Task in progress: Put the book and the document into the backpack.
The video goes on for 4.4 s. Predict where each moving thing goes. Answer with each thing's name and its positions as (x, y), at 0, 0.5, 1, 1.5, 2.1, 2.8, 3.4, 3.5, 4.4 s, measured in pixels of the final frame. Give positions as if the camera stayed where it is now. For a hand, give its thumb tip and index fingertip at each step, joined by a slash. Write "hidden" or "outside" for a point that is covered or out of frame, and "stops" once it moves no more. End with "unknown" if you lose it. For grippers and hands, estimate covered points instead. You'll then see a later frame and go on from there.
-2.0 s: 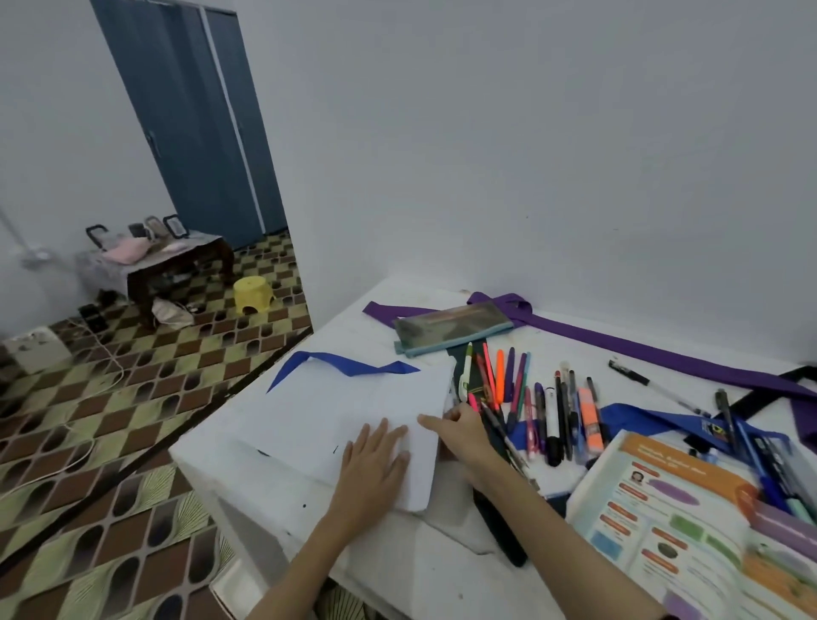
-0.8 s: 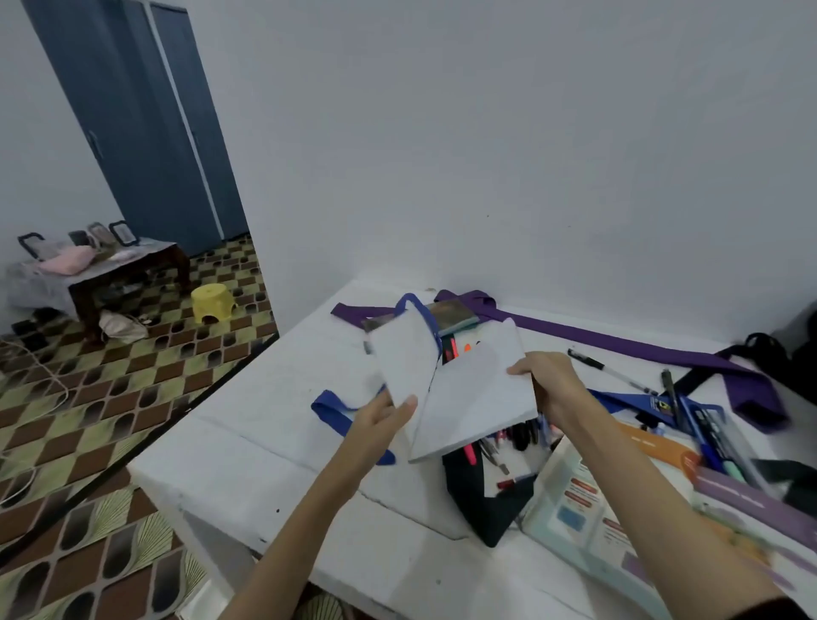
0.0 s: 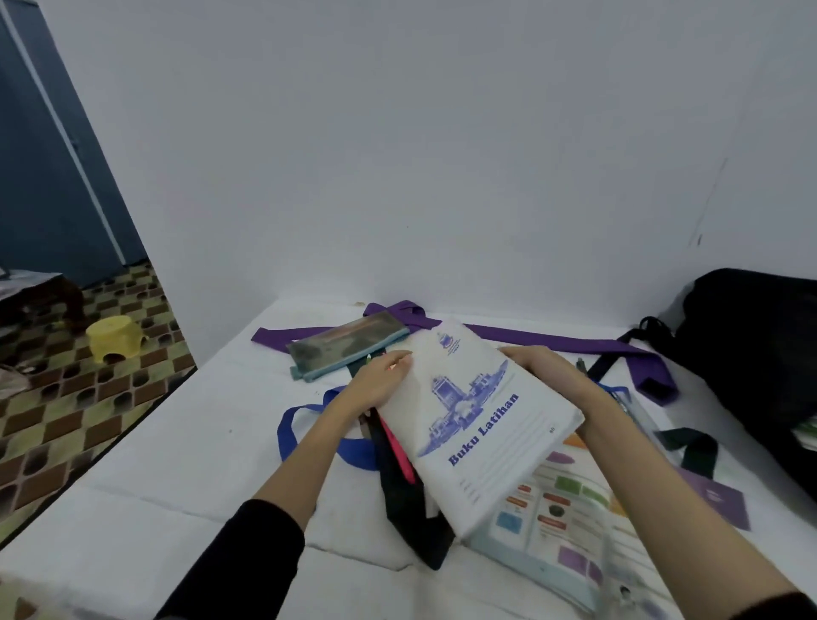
white Buku Latihan exercise book: (475, 422) (519, 346) (606, 372) outside outside outside outside outside outside
black ASUS backpack: (760, 364) (760, 364) (760, 364) (760, 364) outside outside outside outside outside
left hand: (410, 353)/(413, 346) (478, 349)/(475, 328) (576, 362)/(568, 368) outside/(794, 241) outside outside outside outside outside
right hand: (496, 376)/(480, 375) (555, 324)/(545, 324) (668, 343)/(701, 298) outside outside outside outside outside outside

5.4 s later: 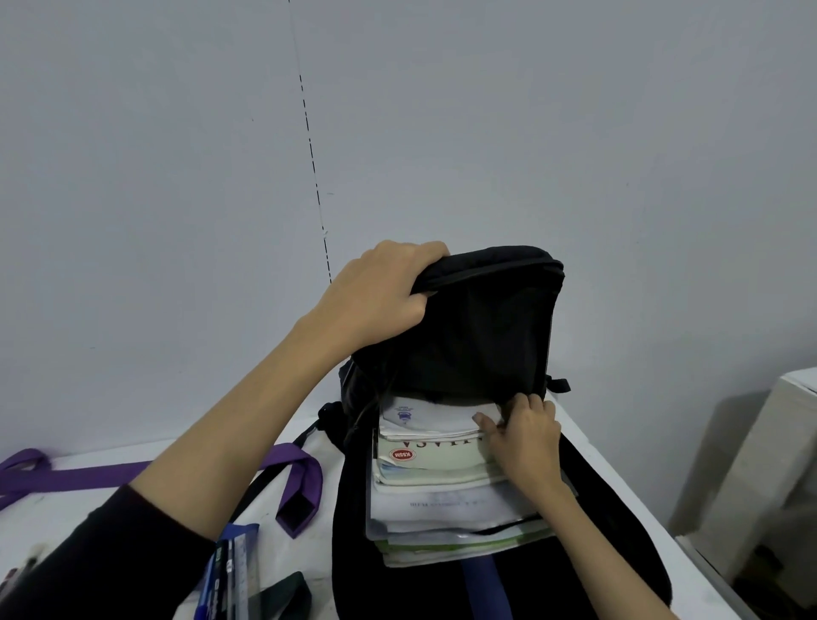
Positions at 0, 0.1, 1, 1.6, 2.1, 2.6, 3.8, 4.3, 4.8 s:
white Buku Latihan exercise book: (437, 417) (437, 417) (441, 420) (430, 419) (434, 412) (467, 418) hidden hidden hidden
black ASUS backpack: (470, 445) (472, 445) (478, 468) (479, 468) (483, 462) (477, 455) (389, 574) stops
left hand: (416, 286)/(440, 276) (417, 288)/(442, 278) (418, 289)/(447, 275) (419, 297)/(449, 282) (418, 300)/(450, 285) (408, 300)/(440, 284) outside outside outside/(90, 542)
right hand: (481, 413)/(505, 413) (482, 416)/(502, 421) (507, 413)/(512, 414) (458, 426)/(454, 417) (409, 432)/(408, 409) (387, 437)/(374, 428) outside outside (127, 595)/(138, 591)

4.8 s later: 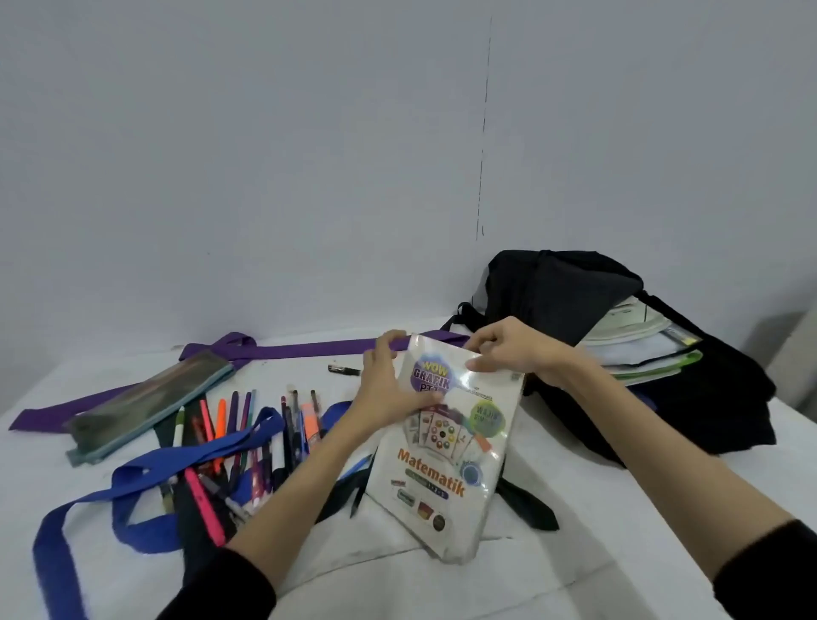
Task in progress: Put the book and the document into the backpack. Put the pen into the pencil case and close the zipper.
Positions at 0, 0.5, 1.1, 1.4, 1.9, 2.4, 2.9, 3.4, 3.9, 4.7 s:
colourful Matematik textbook: (444, 445) (497, 407) (698, 303) (702, 306) (627, 290) (612, 280) (581, 288) (569, 292) hidden hidden
black ASUS backpack: (619, 352) (619, 352) (649, 357) (670, 355) (701, 301) (707, 278) (707, 269) (707, 268) (719, 311) (646, 356)
left hand: (443, 396)/(412, 344) (511, 359)/(504, 332) (596, 330)/(543, 290) (524, 279)/(528, 280) (577, 167)/(593, 152) (587, 176)/(604, 162) (583, 176)/(604, 164) (601, 180)/(619, 170) (618, 252)/(665, 239) (657, 250)/(669, 254)
right hand: (463, 362)/(463, 364) (512, 377)/(503, 362) (731, 306)/(733, 293) (746, 296)/(704, 290) (643, 294)/(639, 293) (590, 298)/(608, 324) (602, 286)/(569, 283) (578, 302)/(567, 287) (672, 230)/(699, 173) (696, 278)/(686, 269)

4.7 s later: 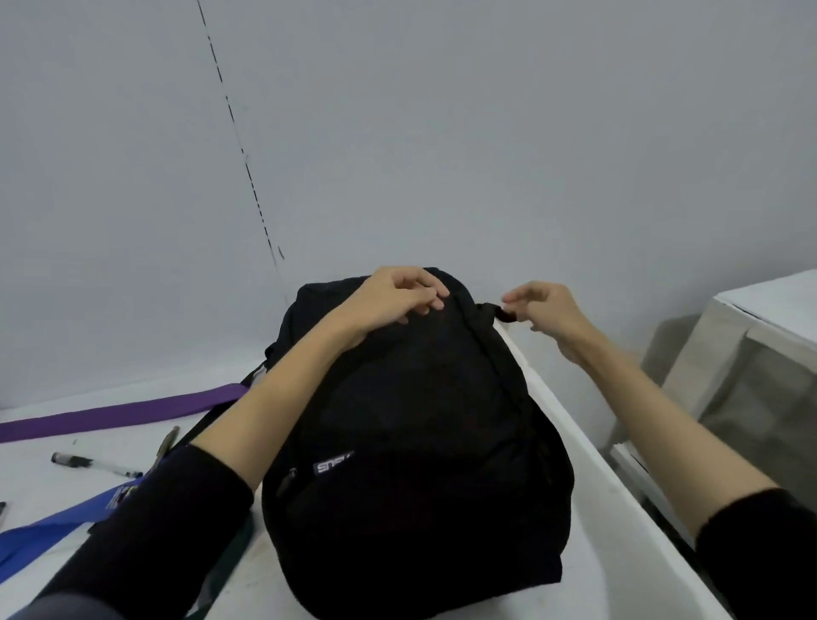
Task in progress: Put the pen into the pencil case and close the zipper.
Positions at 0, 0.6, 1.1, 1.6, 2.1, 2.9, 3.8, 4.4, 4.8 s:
black ASUS backpack: (419, 441) (407, 388) (411, 394) (406, 404) (396, 442) (398, 439) (381, 436) (396, 432) (405, 432)
left hand: (433, 290)/(448, 295) (468, 304)/(480, 304) (465, 304)/(478, 298) (493, 326)/(518, 308) (501, 388)/(514, 391) (496, 527)/(495, 539) (269, 580)/(259, 584) (226, 454)/(220, 464) (240, 420)/(237, 427)
right hand: (515, 314)/(502, 303) (471, 329)/(470, 335) (494, 317)/(485, 309) (544, 392)/(552, 408) (539, 510)/(562, 534) (545, 548)/(537, 535) (413, 547)/(435, 507) (318, 551)/(326, 560) (260, 536)/(303, 534)

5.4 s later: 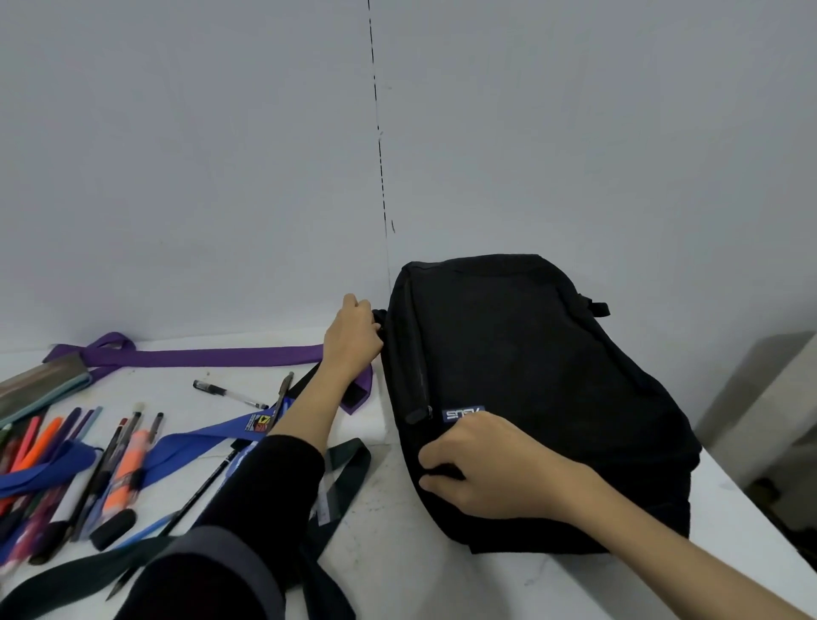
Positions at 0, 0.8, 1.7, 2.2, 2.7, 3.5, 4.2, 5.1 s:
black ASUS backpack: (534, 396) (533, 405) (513, 384) (517, 385) (532, 397) (471, 389) stops
mesh pencil case with light blue zipper: (41, 386) (41, 386) (41, 386) (41, 386) (41, 386) (41, 386) outside (43, 415)
left hand: (372, 320)/(369, 322) (410, 442)/(416, 449) (389, 375)/(402, 366) (385, 344)/(383, 361) (386, 358)/(383, 379) outside outside outside/(33, 391)
right hand: (414, 466)/(451, 480) (401, 358)/(407, 353) (408, 252)/(416, 251) (412, 327)/(399, 286) (431, 268)/(428, 243) (109, 407)/(120, 398) (61, 394)/(56, 394) (26, 396)/(42, 402)

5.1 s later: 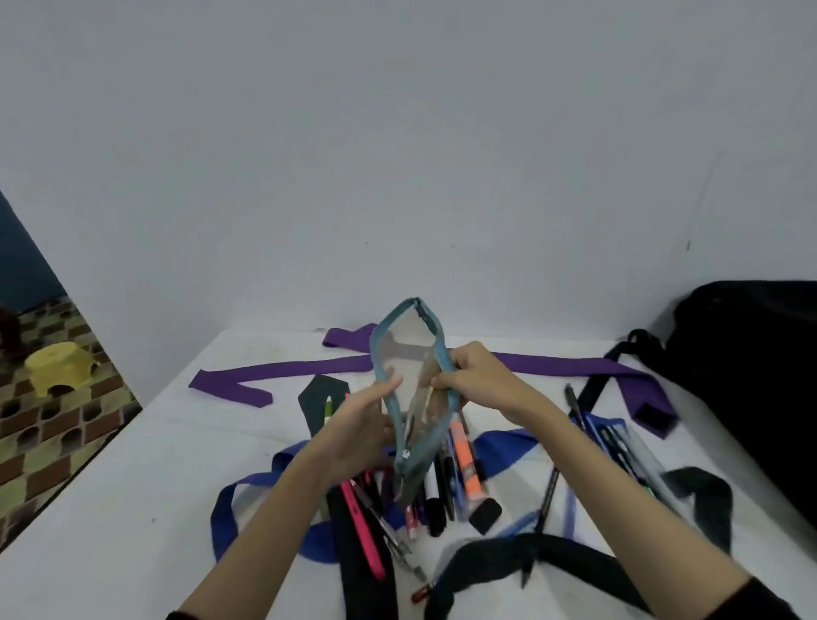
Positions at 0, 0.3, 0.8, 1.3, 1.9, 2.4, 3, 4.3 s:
mesh pencil case with light blue zipper: (414, 396) (469, 417) (499, 408) (505, 416) (496, 407) (507, 405) stops
blue ballpoint pen: (595, 435) (595, 435) (595, 435) (610, 429) (524, 401) (510, 415) (511, 413) (505, 390)
black marker with mint green cap: (617, 450) (617, 450) (617, 450) (617, 450) (617, 450) (639, 487) (635, 325) (515, 414)
clear-barrelled pen: hidden hidden (660, 507) (660, 507) (660, 507) (660, 507) (660, 507) (645, 314)
left hand: (413, 378)/(422, 374) (466, 414)/(462, 380) (533, 420)/(522, 397) (530, 419)/(536, 403) (518, 410)/(496, 380) (515, 405)/(500, 381) (514, 406)/(505, 391) (517, 409)/(501, 388)
right hand: (433, 379)/(432, 386) (537, 386)/(530, 411) (594, 459)/(631, 457) (596, 415)/(621, 424) (514, 387)/(534, 400) (610, 443)/(628, 441) (643, 303)/(664, 310) (659, 284)/(663, 302)

